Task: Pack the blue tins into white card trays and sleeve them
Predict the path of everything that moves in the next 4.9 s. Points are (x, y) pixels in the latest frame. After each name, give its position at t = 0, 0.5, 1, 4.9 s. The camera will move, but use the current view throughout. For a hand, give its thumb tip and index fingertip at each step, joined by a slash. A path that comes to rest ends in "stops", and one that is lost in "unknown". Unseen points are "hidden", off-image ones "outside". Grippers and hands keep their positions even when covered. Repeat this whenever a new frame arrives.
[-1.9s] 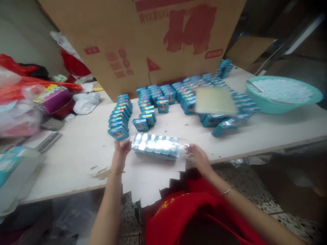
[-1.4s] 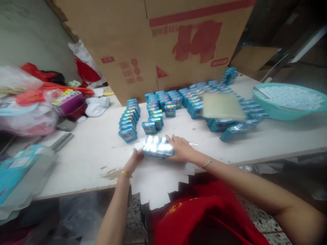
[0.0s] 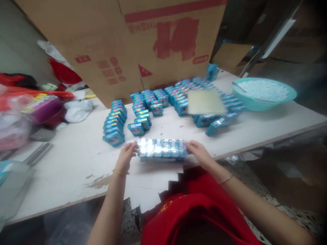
sleeved tray of blue tins: (161, 150) (160, 157) outside outside
left hand: (136, 143)/(139, 147) (129, 156)/(127, 161) unknown
right hand: (186, 143)/(188, 150) (184, 143)/(187, 147) outside (151, 229)/(151, 230)

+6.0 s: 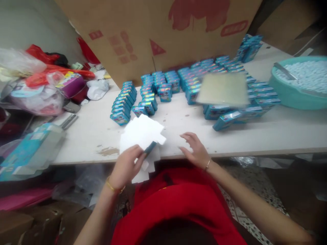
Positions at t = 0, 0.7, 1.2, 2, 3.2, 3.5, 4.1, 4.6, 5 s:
white and teal card tray: (143, 136) (142, 149) (141, 150) (143, 146) (140, 140) (139, 140) (139, 140) (137, 144) (140, 144)
left hand: (145, 154)/(142, 161) (148, 182)/(149, 166) (138, 176)/(141, 168) (141, 166)/(144, 166) (137, 163)/(122, 153) (151, 164)/(134, 153) (145, 158)/(134, 151) (137, 165)/(116, 150) (142, 148)/(141, 151)
right hand: (181, 148)/(180, 137) (165, 154)/(163, 155) (163, 155)/(163, 156) (161, 157)/(157, 160) (157, 153)/(150, 153) (155, 155)/(146, 153) (150, 157)/(151, 158) (154, 157)/(156, 158) (163, 141)/(161, 144)

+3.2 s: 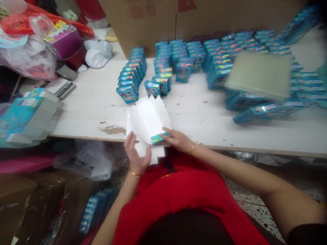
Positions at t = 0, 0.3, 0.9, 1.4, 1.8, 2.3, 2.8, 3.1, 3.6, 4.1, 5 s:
white and teal card tray: (151, 121) (151, 121) (150, 120) (148, 125) (151, 126) (149, 125) (148, 127) (148, 128) (145, 128) (148, 137) (149, 133)
left hand: (149, 145)/(135, 133) (163, 148)/(145, 134) (157, 141)/(145, 132) (149, 147)/(127, 129) (154, 130)/(151, 133) (155, 132)/(152, 133) (153, 140)/(150, 140) (154, 140)/(151, 139) (149, 142)/(152, 142) (152, 147)/(158, 146) (154, 142)/(158, 141)
right hand: (170, 138)/(162, 136) (167, 139)/(158, 135) (161, 141)/(162, 142) (166, 141)/(167, 142) (177, 126)/(174, 129) (161, 138)/(161, 135) (165, 135)/(163, 137) (166, 135)/(165, 136) (162, 138)/(162, 134) (172, 124)/(170, 121) (172, 117)/(169, 115)

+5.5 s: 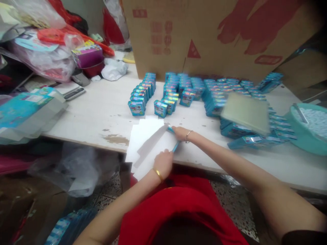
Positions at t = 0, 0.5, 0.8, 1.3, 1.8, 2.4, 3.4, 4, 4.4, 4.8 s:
white and teal card tray: (155, 148) (157, 149) (157, 149) (156, 146) (165, 140) (165, 143) (163, 145) (163, 144) (165, 144) (168, 142)
left hand: (168, 158)/(170, 157) (168, 161)/(172, 161) (168, 162)/(171, 162) (167, 156)/(170, 154) (172, 154)/(173, 150) (169, 155)/(166, 146) (161, 190)/(173, 169) (165, 165)/(159, 167) (165, 158)/(171, 148) (167, 159)/(154, 144)
right hand: (177, 135)/(172, 130) (172, 132)/(175, 136) (171, 135)/(177, 136) (170, 126)/(171, 125) (177, 157)/(170, 144) (176, 173)/(171, 166) (173, 168)/(176, 167) (181, 171)/(170, 164) (178, 166)/(170, 165) (180, 166)/(174, 165)

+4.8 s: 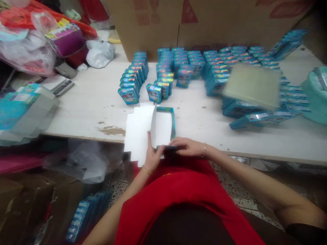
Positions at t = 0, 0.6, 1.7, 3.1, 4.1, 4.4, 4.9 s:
white and teal card tray: (163, 129) (164, 126) (161, 127) (168, 131) (165, 135) (175, 131) (194, 135)
left hand: (163, 146)/(148, 133) (159, 142)/(147, 130) (162, 143)/(150, 132) (167, 146)/(163, 142) (177, 123)/(177, 119) (177, 112)/(176, 114) (196, 118)/(196, 115)
right hand: (176, 152)/(170, 152) (171, 153)/(168, 142) (171, 146)/(167, 149) (181, 138)/(179, 138) (183, 138)/(177, 138) (185, 136)/(206, 124) (199, 137)/(214, 122)

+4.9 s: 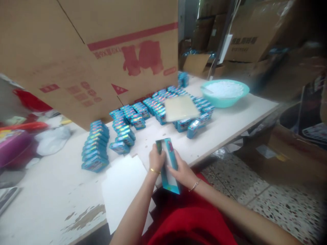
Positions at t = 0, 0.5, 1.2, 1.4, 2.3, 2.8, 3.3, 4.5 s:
white and teal card tray: (169, 165) (174, 164) (162, 151) stops
bunch of three blue tins: (123, 144) (123, 144) (130, 138) (131, 138) (157, 141) (157, 138) stops
bunch of three blue tins: (122, 130) (122, 130) (122, 130) (122, 130) (122, 130) (122, 130) (127, 130) (148, 162)
left hand: (161, 151)/(160, 149) (143, 150)/(137, 134) (135, 143)/(129, 129) (134, 146)/(130, 130) (156, 149)/(149, 127) (146, 135)/(139, 117) (133, 132)/(121, 122) (155, 175)/(139, 149)
right hand: (170, 167)/(173, 148) (173, 156)/(173, 148) (165, 159)/(167, 144) (164, 159)/(166, 144) (172, 160)/(168, 144) (170, 158)/(168, 143) (164, 157)/(167, 143) (170, 160)/(167, 149)

